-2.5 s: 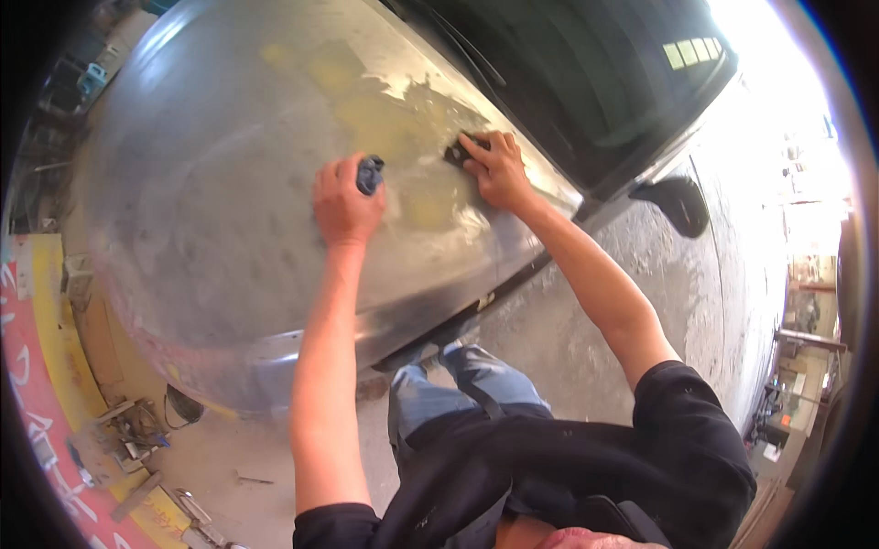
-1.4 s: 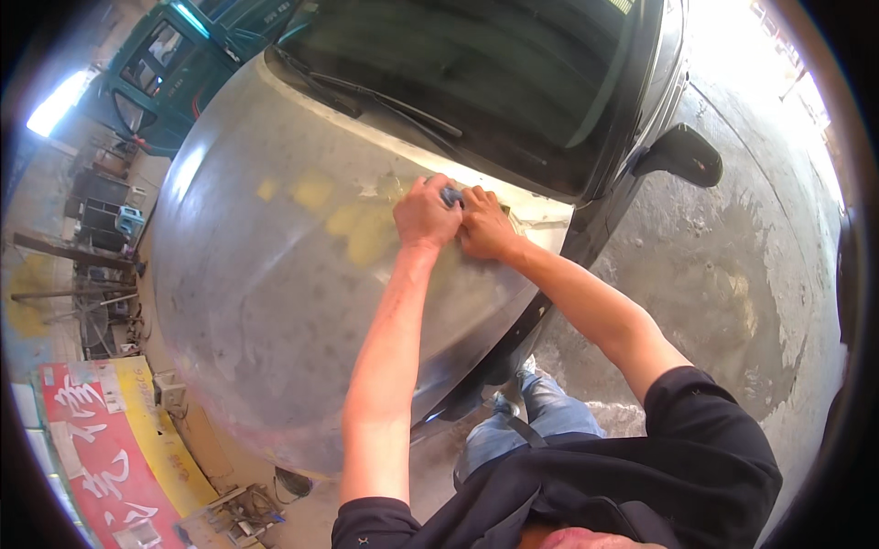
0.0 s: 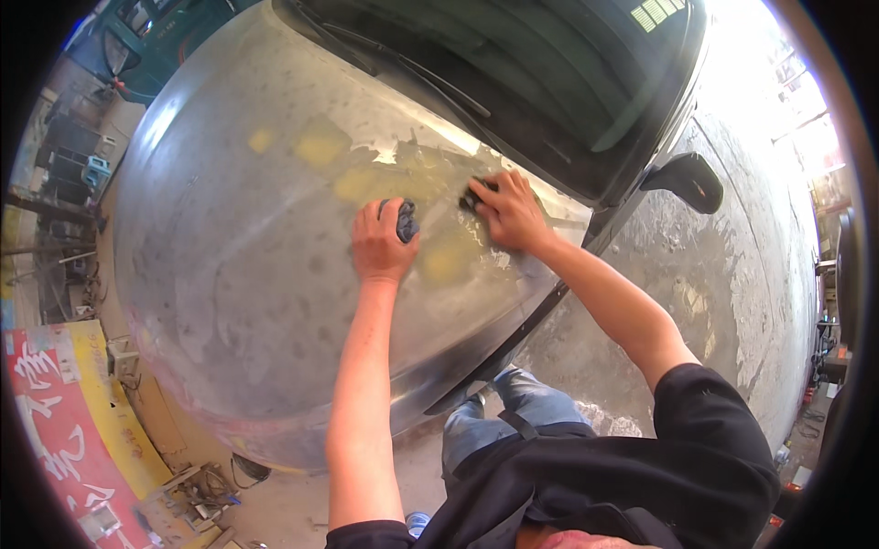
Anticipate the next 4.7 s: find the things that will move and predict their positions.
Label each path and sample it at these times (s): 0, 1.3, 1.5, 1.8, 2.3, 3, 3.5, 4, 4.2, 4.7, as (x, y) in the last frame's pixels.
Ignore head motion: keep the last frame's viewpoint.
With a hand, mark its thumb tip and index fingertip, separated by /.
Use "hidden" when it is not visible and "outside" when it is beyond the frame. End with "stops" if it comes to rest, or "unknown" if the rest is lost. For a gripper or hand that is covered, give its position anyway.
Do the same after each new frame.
black sanding block with yellow-backed sandpaper: (483, 196) (464, 191) (470, 206) (470, 206) (461, 201) (474, 195) (472, 184) (498, 245) (472, 180) (501, 233)
blue-gray rag: (405, 221) (383, 231) (378, 236) (380, 236) (382, 233) (397, 225) (401, 224) (400, 222) (403, 218) (395, 224)
left hand: (410, 228)/(401, 201) (386, 231)/(379, 211) (381, 233)/(375, 214) (383, 233)/(375, 214) (385, 232)/(377, 214) (397, 224)/(390, 206) stops
right hand: (484, 211)/(474, 186) (464, 202)/(468, 172) (514, 203)/(513, 183) (499, 185)/(494, 169) (452, 232)/(469, 178) (480, 212)/(476, 186) (470, 210)/(470, 182) (485, 238)/(477, 209) (469, 198)/(466, 171) (496, 235)/(487, 208)

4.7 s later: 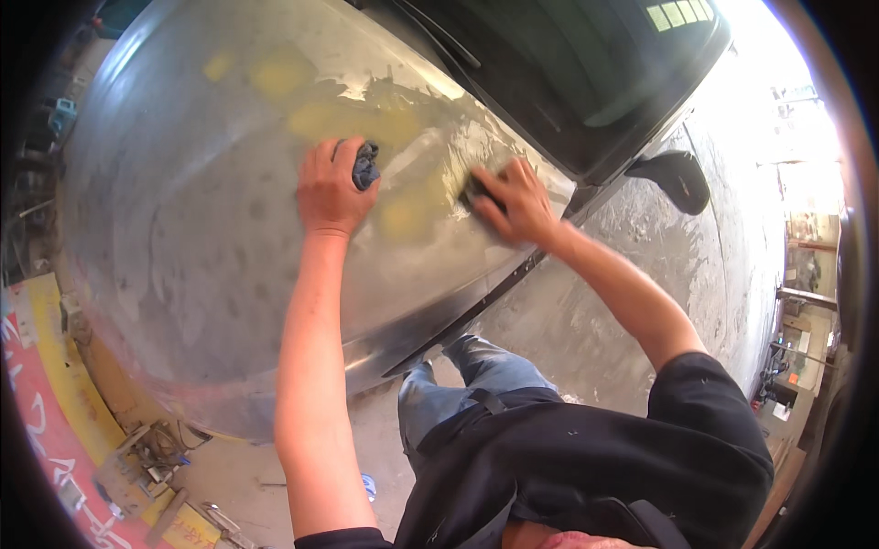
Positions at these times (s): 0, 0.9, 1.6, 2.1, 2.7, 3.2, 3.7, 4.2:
black sanding block with yellow-backed sandpaper: (483, 192) (443, 133) (455, 172) (453, 186) (450, 203) (433, 147) (459, 193) (472, 181)
blue-gray rag: (365, 165) (377, 149) (378, 153) (460, 150) (327, 194) (335, 184) stops
left hand: (369, 166)/(365, 140) (374, 155)/(363, 129) (382, 154)/(377, 128) (448, 152)/(454, 144) (326, 194)/(328, 178) (331, 189)/(330, 171) stops
right hand: (477, 194)/(473, 162) (438, 152)/(433, 125) (446, 176)/(440, 148) (428, 162)/(430, 139) (441, 206)/(430, 177) (433, 170)/(424, 140) (454, 201)/(447, 171) (464, 174)/(457, 151)

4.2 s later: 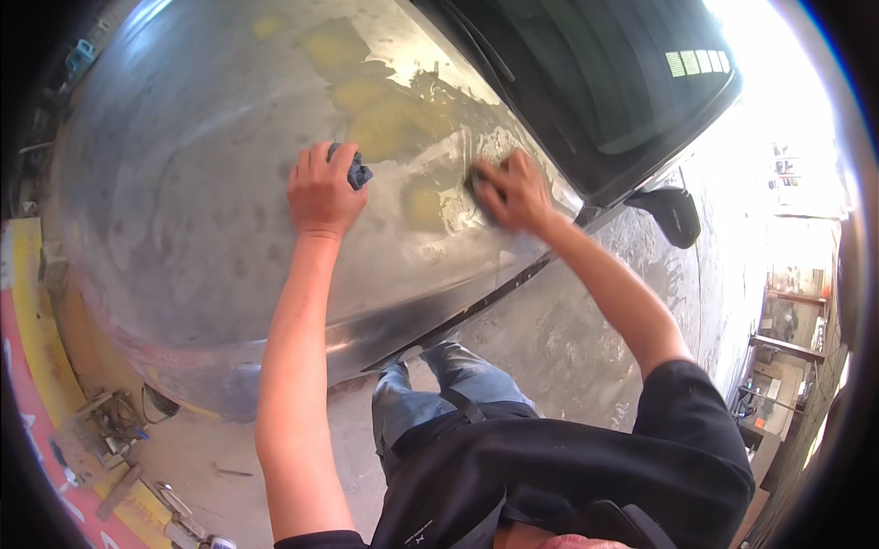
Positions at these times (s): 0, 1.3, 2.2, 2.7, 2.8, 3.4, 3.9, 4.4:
black sanding block with yellow-backed sandpaper: (486, 184) (477, 140) (471, 176) (463, 136) (453, 182) (437, 181) (426, 186) (423, 176)
blue-gray rag: (354, 169) (353, 169) (353, 170) (361, 161) (353, 166) (359, 162) (360, 161) (380, 162)
left hand: (354, 170)/(356, 150) (350, 172)/(352, 152) (350, 172)/(351, 152) (353, 169)/(355, 148) (351, 169)/(353, 149) (356, 166)/(355, 147) (358, 164)/(357, 147) (383, 167)/(369, 162)
right hand: (481, 176)/(477, 154) (474, 151)/(475, 126) (466, 176)/(464, 149) (453, 163)/(452, 135) (449, 185)/(449, 156) (430, 185)/(433, 155) (420, 208)/(417, 177) (412, 200)/(410, 171)

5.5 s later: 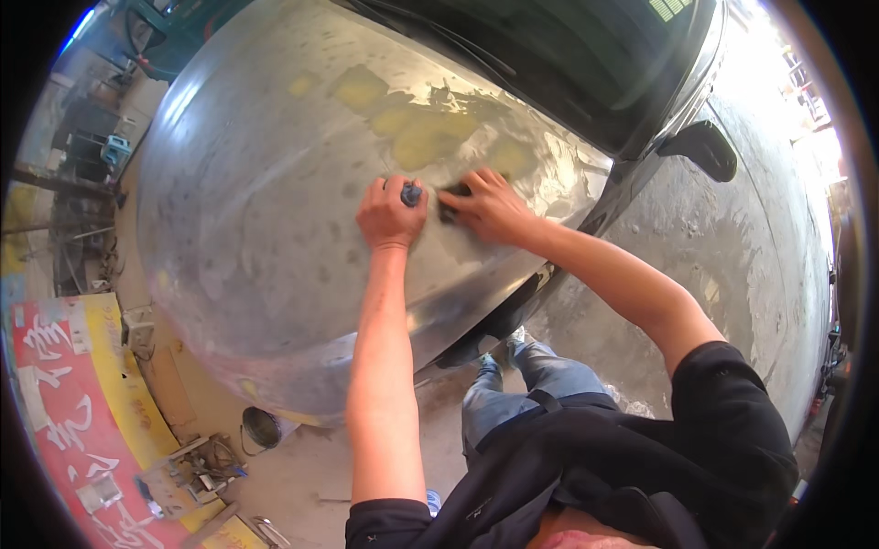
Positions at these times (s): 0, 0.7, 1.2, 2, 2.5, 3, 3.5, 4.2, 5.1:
black sanding block with yellow-backed sandpaper: (461, 198) (474, 184) (497, 215) (506, 205) (491, 156) (499, 173) (520, 203) (512, 122) hidden
blue-gray rag: (411, 194) (400, 198) (397, 204) (404, 200) (416, 194) (413, 197) (416, 197) (300, 370) hidden
left hand: (415, 183)/(404, 187) (409, 186)/(400, 191) (403, 189)/(396, 192) (409, 189)/(400, 193) (418, 184)/(409, 187) (412, 187)/(404, 190) (417, 186)/(408, 188) (286, 359)/(283, 358) (266, 447)/(272, 453)
right hand: (462, 223)/(442, 201) (477, 203)/(460, 183) (493, 217)/(476, 200) (500, 204)/(485, 185) (491, 176)/(477, 155) (498, 188)/(484, 168) (514, 200)/(499, 181) (508, 129)/(502, 106) (323, 398)/(308, 387)

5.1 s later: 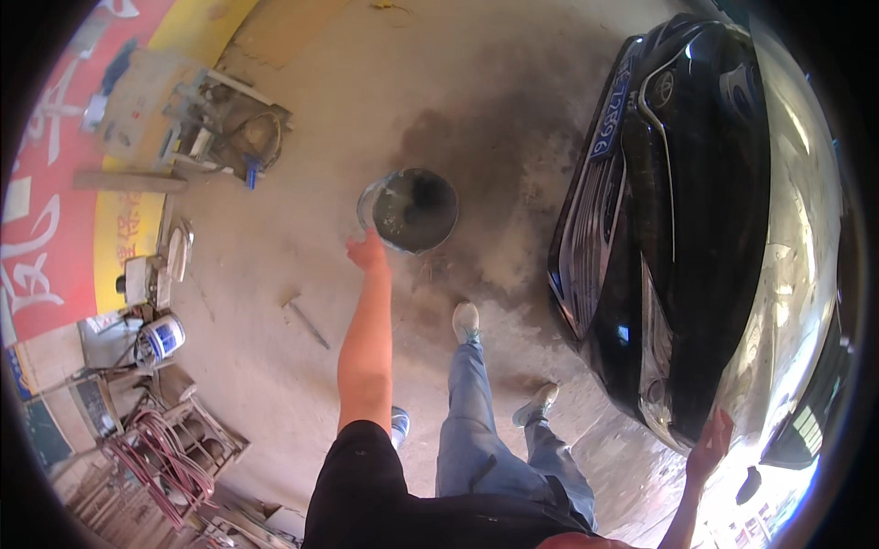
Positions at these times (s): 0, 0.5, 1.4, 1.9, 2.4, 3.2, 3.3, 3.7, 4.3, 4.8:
blue-gray rag: hidden hidden hidden hidden hidden hidden hidden (538, 503) (627, 540) (782, 454)
white bucket with blue handle: (412, 210) (415, 210) (527, 387) (557, 471) (547, 483) stops
left hand: (367, 226)/(353, 235) (380, 193)/(380, 200) (519, 378)/(511, 378) (551, 471)/(546, 469) (545, 482)/(544, 481) (556, 452)/(556, 446) (548, 453)/(547, 447) (550, 482)/(550, 472) (635, 523)/(621, 530) (794, 449)/(790, 448)
right hand: (710, 427)/(715, 408) (618, 486)/(623, 477) (525, 513)/(528, 507) (439, 529)/(438, 525) (467, 523)/(466, 518) (524, 436)/(520, 434) (524, 446)/(523, 443) (532, 508)/(536, 504) outside/(644, 547) (767, 472)/(777, 468)

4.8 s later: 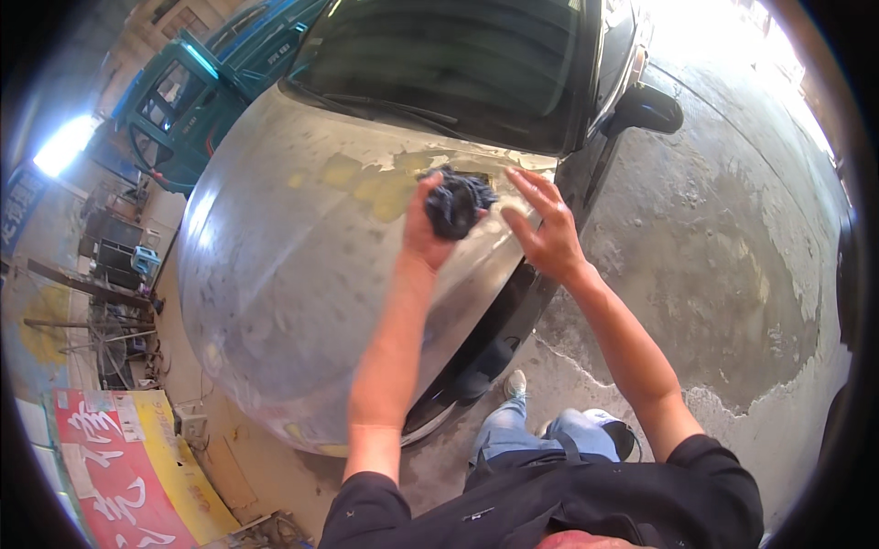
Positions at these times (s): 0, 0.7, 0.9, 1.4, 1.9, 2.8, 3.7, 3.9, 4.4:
black sanding block with yellow-backed sandpaper: (475, 180) (464, 189) (474, 222) (463, 177) (455, 203) (474, 200) (471, 169) (484, 198) (482, 162)
blue-gray rag: (456, 205) (438, 162) (436, 174) (429, 165) (406, 195) (402, 197) (409, 194) (399, 201) (409, 195)
left hand: (436, 173)/(453, 172) (451, 149)/(444, 148) (453, 162)/(444, 160) (440, 162)/(426, 156) (419, 191)/(404, 179) stops
right hand: (502, 218)/(506, 174) (460, 209)/(453, 186) (475, 230)/(465, 207) (459, 202)/(449, 180) (462, 218)/(452, 195) (475, 205)/(466, 182) (472, 187)/(467, 165) (485, 204)/(479, 181) (483, 180)/(478, 158)

